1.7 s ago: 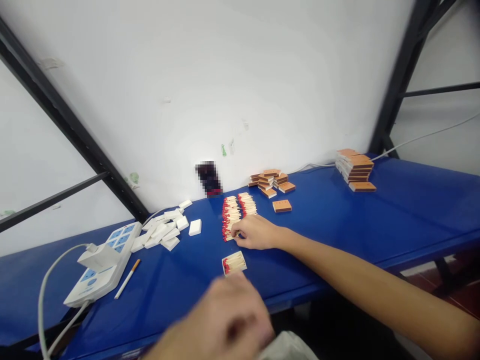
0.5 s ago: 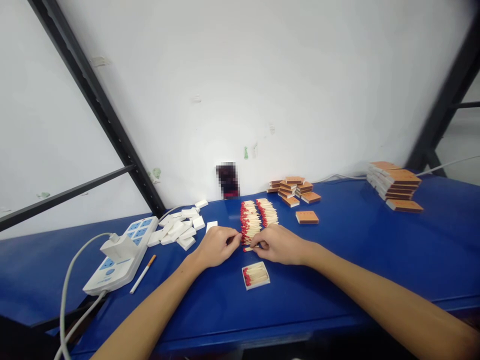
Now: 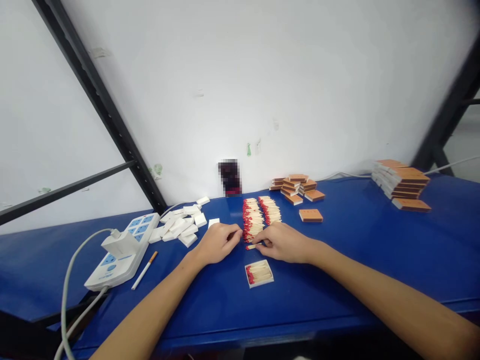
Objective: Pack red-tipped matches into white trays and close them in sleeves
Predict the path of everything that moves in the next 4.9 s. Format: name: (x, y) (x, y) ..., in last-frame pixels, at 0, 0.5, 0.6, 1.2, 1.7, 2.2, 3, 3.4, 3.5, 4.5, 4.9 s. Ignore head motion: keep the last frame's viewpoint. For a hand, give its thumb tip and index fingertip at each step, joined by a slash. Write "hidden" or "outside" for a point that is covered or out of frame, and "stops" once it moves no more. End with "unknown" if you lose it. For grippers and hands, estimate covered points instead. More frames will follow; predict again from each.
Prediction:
left hand: (240, 232)/(237, 243) (241, 239)/(244, 241) (241, 239)/(244, 241) (245, 241)/(252, 234) (243, 238)/(247, 239) (239, 243)/(248, 245) (240, 245)/(252, 247) (239, 246)/(251, 248) stops

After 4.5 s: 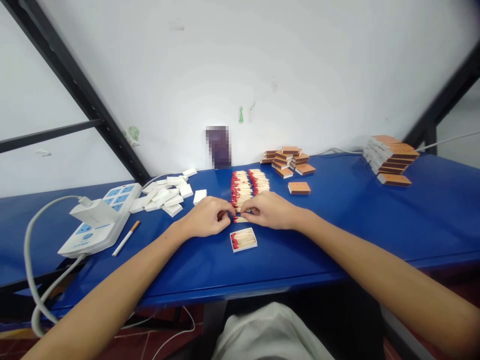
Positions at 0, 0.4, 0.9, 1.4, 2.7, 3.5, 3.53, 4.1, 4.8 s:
left hand: (224, 217)/(235, 220) (224, 216)/(234, 219) (225, 217)/(237, 220) (229, 214)/(236, 214) (234, 215)/(238, 216) (236, 223)/(237, 221) stops

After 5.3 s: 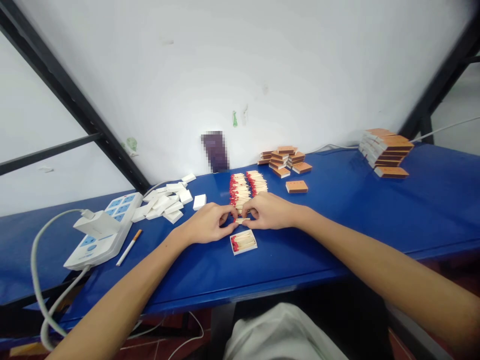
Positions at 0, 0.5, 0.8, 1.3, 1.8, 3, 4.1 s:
small bunch of red-tipped matches: (242, 220) (242, 220) (241, 218) (241, 217) (241, 218) (243, 233) (244, 234)
left hand: (237, 224)/(235, 223) (239, 223)/(235, 222) (240, 223)/(233, 225) (237, 222)/(234, 224) (239, 222)/(235, 224) (240, 240)/(238, 243) (230, 209)/(227, 215)
right hand: (245, 223)/(248, 223) (247, 223)/(248, 221) (247, 223)/(250, 223) (247, 221)/(251, 223) (247, 222)/(253, 222) (252, 239)/(255, 241) (249, 237)/(252, 240)

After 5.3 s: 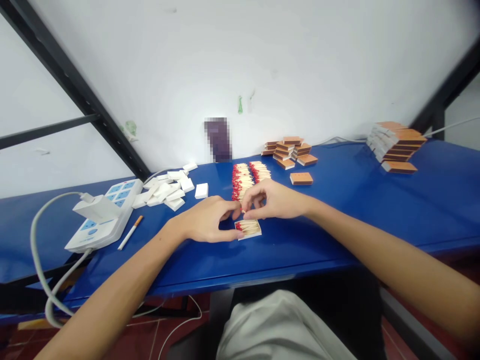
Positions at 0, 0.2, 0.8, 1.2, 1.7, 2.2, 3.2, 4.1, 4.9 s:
white matchbox tray: (248, 229) (249, 229) (249, 227) (249, 227) (249, 228) (249, 227) (254, 218) (257, 222) hidden
orange matchbox sleeve: (301, 178) (301, 178) (301, 178) (301, 178) (301, 178) (301, 178) (282, 221) (277, 219) (267, 222)
left hand: (245, 236)/(234, 223) (248, 241)/(233, 228) (250, 243)/(235, 229) (246, 240)/(230, 228) (245, 240)/(229, 228) (246, 240)/(231, 229) (253, 230)/(240, 221) (256, 232)/(263, 222) (263, 239)/(275, 210)
right hand: (246, 220)/(245, 216) (247, 228)/(248, 224) (247, 230)/(252, 226) (244, 220)/(250, 219) (245, 225)/(254, 219) (246, 230)/(256, 220) (274, 229)/(264, 213) (282, 230)/(272, 216) (270, 237)/(259, 222)

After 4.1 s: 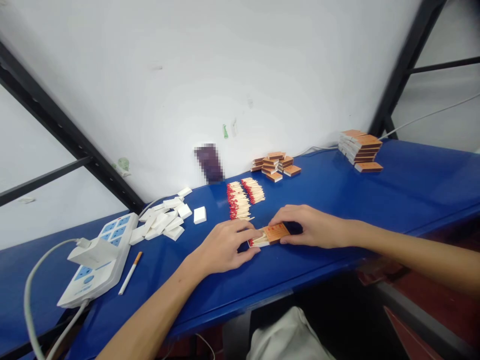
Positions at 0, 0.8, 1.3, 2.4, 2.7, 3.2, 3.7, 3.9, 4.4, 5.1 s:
orange matchbox sleeve: (276, 233) (267, 238) (365, 163) (371, 159) (369, 160) stops
white matchbox tray: (199, 215) (199, 215) (199, 215) (199, 215) (199, 215) (204, 216) (208, 217) (209, 216) (212, 205) (277, 264)
orange matchbox sleeve: (273, 175) (273, 175) (273, 175) (273, 175) (273, 175) (275, 177) (290, 181) stops
left hand: (259, 249)/(264, 238) (267, 255)/(273, 224) (264, 247)/(275, 234) (194, 191)/(195, 190) (198, 201)/(196, 202) (213, 207)/(212, 212) (215, 218)/(219, 214) (213, 219)/(219, 213) (212, 207)/(219, 196) (295, 289)/(294, 258)
right hand: (282, 242)/(271, 230) (273, 251)/(261, 238) (362, 170)/(357, 165) (373, 166)/(366, 157) (325, 163)/(317, 157) (285, 185)/(275, 184) (288, 186)/(280, 183) (273, 195)/(268, 194) (265, 200)/(261, 199) (264, 202)/(262, 203)

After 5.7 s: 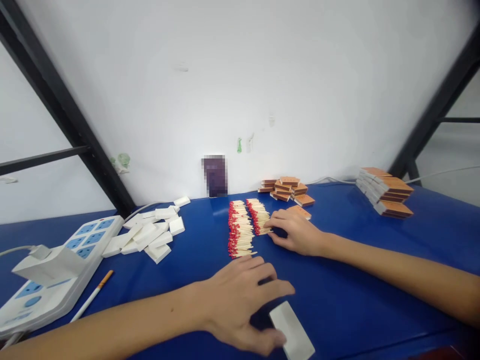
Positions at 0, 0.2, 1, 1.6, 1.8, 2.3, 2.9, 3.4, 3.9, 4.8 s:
white matchbox tray: (292, 331) (291, 329) (270, 280) (270, 284) (269, 283) (269, 285) (270, 285) (274, 282) (274, 284) (273, 290)
left hand: (284, 336)/(290, 294) outside/(301, 313) (269, 296)/(263, 276) (273, 300)/(267, 275) (273, 301)/(268, 274) (268, 303)/(267, 279) (269, 304)/(270, 275) (265, 279)/(263, 279) unknown
right hand: (270, 233)/(264, 230) (271, 232)/(267, 231) (275, 236)/(274, 237) (275, 239)/(263, 229) (275, 239)/(264, 232) (275, 238)/(264, 235) (275, 239)/(264, 235) (276, 240)/(262, 235) (276, 240)/(262, 236) (273, 239)/(269, 241)

